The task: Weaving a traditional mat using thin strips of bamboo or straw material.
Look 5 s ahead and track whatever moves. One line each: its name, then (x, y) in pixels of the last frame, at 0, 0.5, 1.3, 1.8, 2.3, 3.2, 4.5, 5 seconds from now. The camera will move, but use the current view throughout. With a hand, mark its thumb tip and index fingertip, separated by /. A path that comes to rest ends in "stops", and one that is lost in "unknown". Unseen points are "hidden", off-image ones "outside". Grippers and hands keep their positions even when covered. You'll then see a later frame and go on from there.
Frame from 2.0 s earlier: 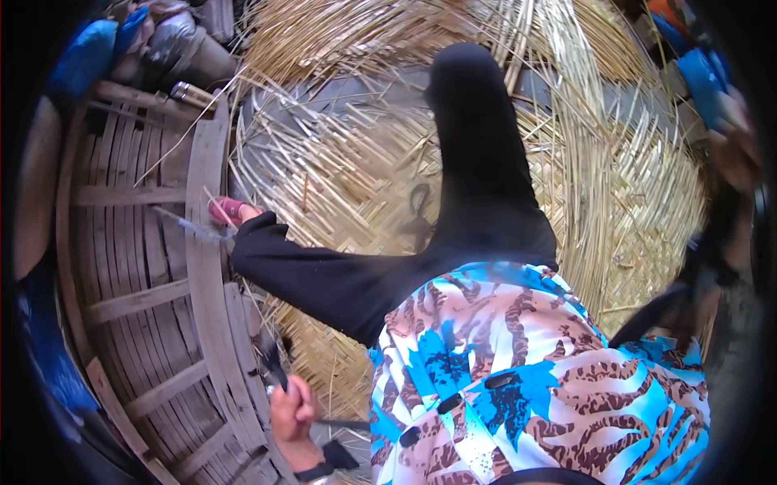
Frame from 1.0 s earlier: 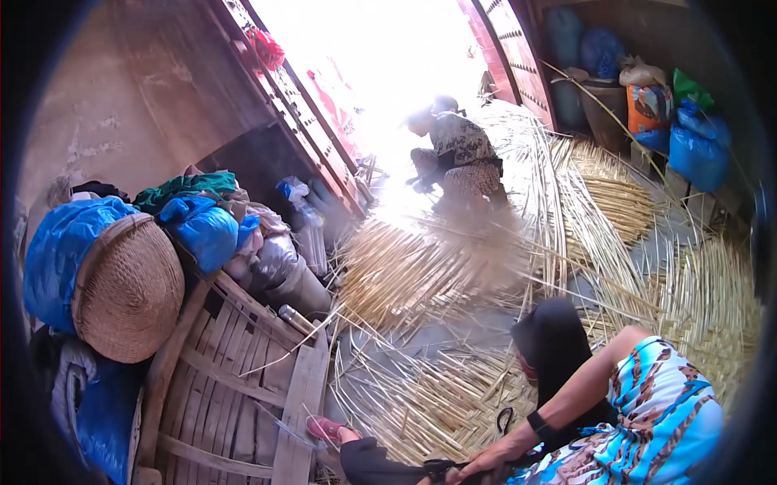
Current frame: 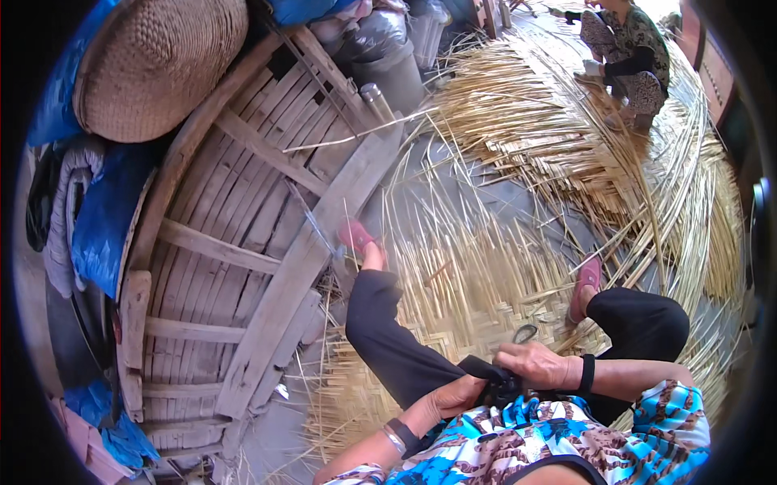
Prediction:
left hand: (496, 377)/(512, 380) (483, 344)/(493, 346) (480, 389)/(473, 401) (483, 409)/(477, 414) (548, 380)/(554, 366) (502, 393)/(497, 391) (502, 393)/(503, 396) (504, 413)/(500, 402)
right hand: (510, 379)/(499, 365) (505, 382)/(494, 365) (568, 444)/(553, 433) (496, 397)/(502, 407) (509, 409)/(503, 411) (524, 407)/(524, 396) (515, 405)/(522, 400) (529, 413)/(533, 414)

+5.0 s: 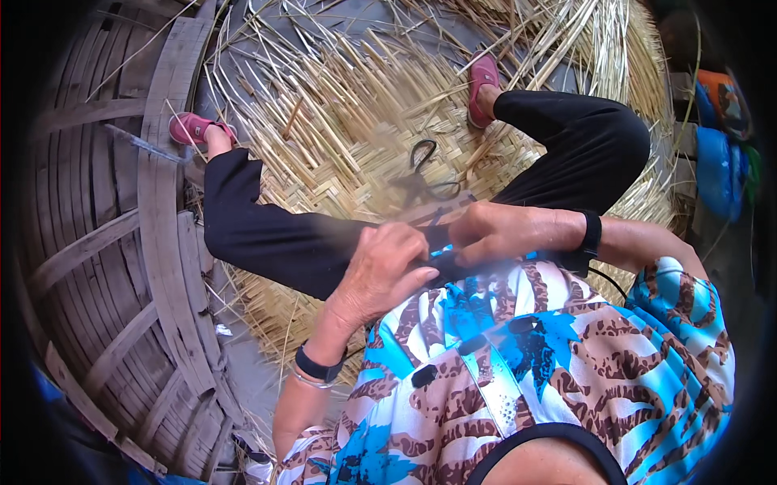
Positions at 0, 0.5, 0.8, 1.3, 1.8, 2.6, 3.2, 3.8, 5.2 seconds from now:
bunch of thin straw strips: hidden hidden hidden hidden (430, 76) (424, 78) (416, 70) (414, 70) (397, 77)
left hand: (431, 272)/(420, 257) (425, 293)/(414, 274) (455, 134)/(443, 129) (413, 131)/(411, 124) (410, 123)/(402, 132) (412, 124)/(400, 133) (409, 132)/(403, 138) (418, 120)/(409, 119) (403, 126)/(396, 125)
right hand: (464, 265)/(470, 261) (530, 268)/(533, 265) (710, 97)/(695, 98) (483, 77)/(483, 91) (446, 94)/(443, 101) (425, 106)/(426, 98) (424, 99)/(411, 97) (427, 108)/(416, 111) (417, 107)/(423, 106)

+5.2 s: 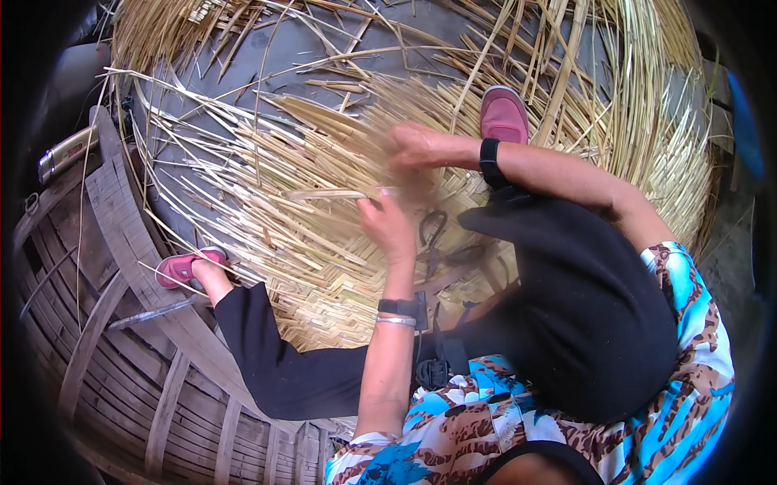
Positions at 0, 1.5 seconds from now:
left hand: (385, 190)/(376, 189) (395, 183)/(388, 167)
right hand: (392, 166)/(397, 156) (409, 136)/(394, 130)

